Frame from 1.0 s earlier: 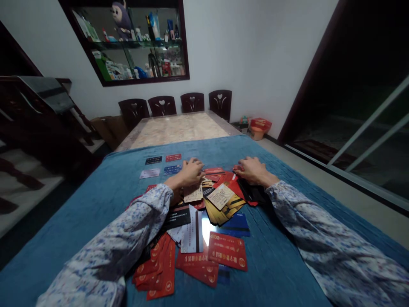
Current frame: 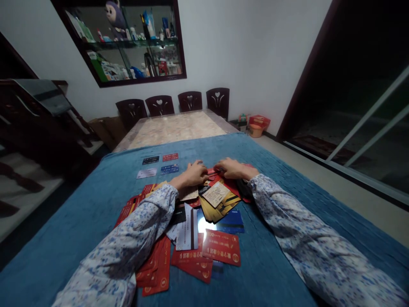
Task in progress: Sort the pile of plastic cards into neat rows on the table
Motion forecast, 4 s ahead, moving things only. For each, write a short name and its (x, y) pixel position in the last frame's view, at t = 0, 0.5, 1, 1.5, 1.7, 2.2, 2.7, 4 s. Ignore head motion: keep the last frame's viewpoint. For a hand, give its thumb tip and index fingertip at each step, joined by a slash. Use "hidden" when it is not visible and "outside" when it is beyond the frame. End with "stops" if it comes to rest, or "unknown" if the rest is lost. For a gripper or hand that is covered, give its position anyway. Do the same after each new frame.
red plastic card: (212, 171) (211, 170) (210, 168) (212, 169) (213, 170) (211, 167) (211, 163) (190, 160)
left hand: (207, 177)/(207, 180) (206, 169)/(205, 176) (204, 167)/(201, 174) (205, 168)/(201, 175) (205, 168)/(202, 175) (200, 171)/(209, 162) (201, 167)/(205, 158) (183, 167)/(187, 155)
right hand: (223, 174)/(215, 174) (221, 168)/(217, 171) (224, 168)/(217, 169) (221, 166)/(219, 171) (223, 168)/(220, 171) (221, 165)/(213, 164) (218, 159)/(213, 160) (200, 163)/(195, 155)

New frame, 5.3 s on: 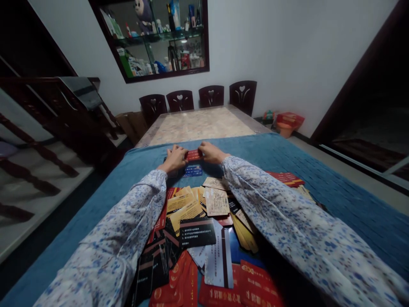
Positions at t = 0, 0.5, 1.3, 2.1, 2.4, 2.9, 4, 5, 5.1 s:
left hand: (186, 161)/(189, 155) (186, 162)/(189, 159) (186, 162)/(188, 160) (185, 162)/(189, 157) (185, 165)/(189, 159) (182, 178)/(188, 170) (192, 222)/(189, 212) (181, 223)/(186, 221) (178, 221)/(186, 221)
right hand: (201, 157)/(199, 155) (200, 160)/(199, 156) (199, 160)/(198, 156) (199, 159)/(197, 155) (198, 162)/(194, 158) (189, 189)/(185, 184) (221, 208)/(202, 197) (198, 213)/(194, 213) (197, 210)/(195, 211)

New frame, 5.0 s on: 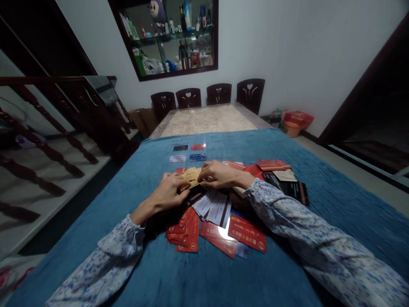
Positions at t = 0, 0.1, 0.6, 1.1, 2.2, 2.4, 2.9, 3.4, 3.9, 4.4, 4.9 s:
yellow plastic card: (191, 177) (191, 176) (190, 175) (188, 174) (187, 174) (188, 173) (190, 173) (194, 168) (199, 166) (202, 160) (211, 150)
left hand: (188, 191)/(191, 191) (185, 189)/(191, 191) (179, 189)/(189, 191) (178, 188)/(194, 182) (180, 182)/(187, 179) (180, 180)/(188, 179) (180, 178)/(189, 175) (184, 173)/(190, 164) (187, 173)/(192, 160) (192, 167)/(196, 155) (204, 158)/(207, 149)
right hand: (201, 185)/(198, 185) (201, 182)/(199, 184) (205, 178)/(202, 182) (203, 177)/(197, 176) (200, 179)/(191, 172) (200, 177)/(191, 169) (202, 174)/(193, 168) (205, 170)/(197, 162) (205, 167)/(200, 158) (210, 162)/(205, 154) (221, 154)/(215, 147)

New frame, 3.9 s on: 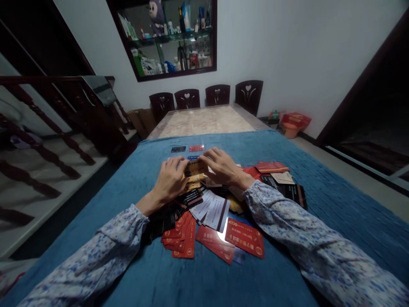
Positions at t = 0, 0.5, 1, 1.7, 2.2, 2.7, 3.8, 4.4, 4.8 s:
yellow plastic card: (196, 168) (200, 162) (209, 152) (214, 155) stops
left hand: (184, 175)/(189, 163) (189, 170)/(194, 157) (202, 160)/(205, 151) (208, 161)/(208, 158) (207, 162)/(208, 160) (207, 161)/(209, 160) (202, 159)/(206, 154) (207, 167)/(212, 162) (209, 170)/(212, 174)
right hand: (203, 169)/(197, 160) (208, 165)/(202, 156) (218, 156)/(213, 149) (222, 159)/(221, 157) (221, 160)/(220, 158) (220, 160)/(220, 158) (223, 156)/(221, 154) (222, 166)/(220, 162) (220, 174)/(222, 172)

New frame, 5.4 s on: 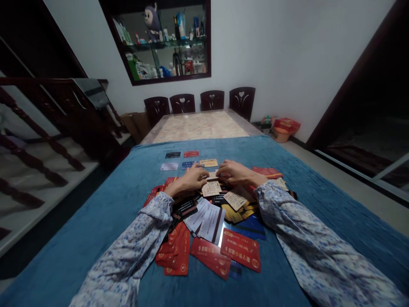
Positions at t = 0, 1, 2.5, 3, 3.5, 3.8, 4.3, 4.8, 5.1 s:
cream plastic card: (212, 176) (209, 172) (211, 167) (209, 158) (207, 148) stops
left hand: (204, 181)/(209, 180) (200, 175)/(209, 168) (203, 175)/(207, 167) (203, 164)/(202, 161) (202, 155)/(200, 153) (203, 156)/(202, 154) (202, 158)/(201, 156) stops
right hand: (220, 179)/(216, 180) (218, 171)/(212, 167) (221, 175)/(215, 164) (219, 161)/(216, 157) (216, 153)/(214, 151) (217, 154)/(215, 153) (215, 156)/(213, 154) stops

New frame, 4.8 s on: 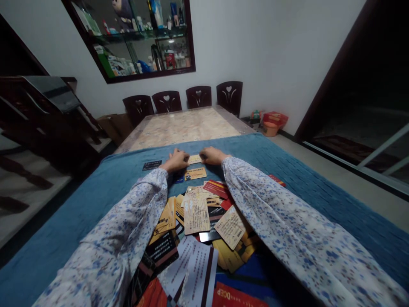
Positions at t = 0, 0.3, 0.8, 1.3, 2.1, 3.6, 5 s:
left hand: (188, 166)/(185, 164) (188, 166)/(186, 165) (188, 166)/(186, 166) (187, 166)/(187, 167) (190, 163)/(192, 163) (152, 213)/(159, 206) (162, 228)/(166, 230)
right hand: (203, 163)/(202, 161) (202, 163)/(203, 161) (201, 163)/(202, 161) (201, 162)/(202, 161) (201, 162)/(201, 160) (166, 216)/(161, 207) (178, 219)/(179, 219)

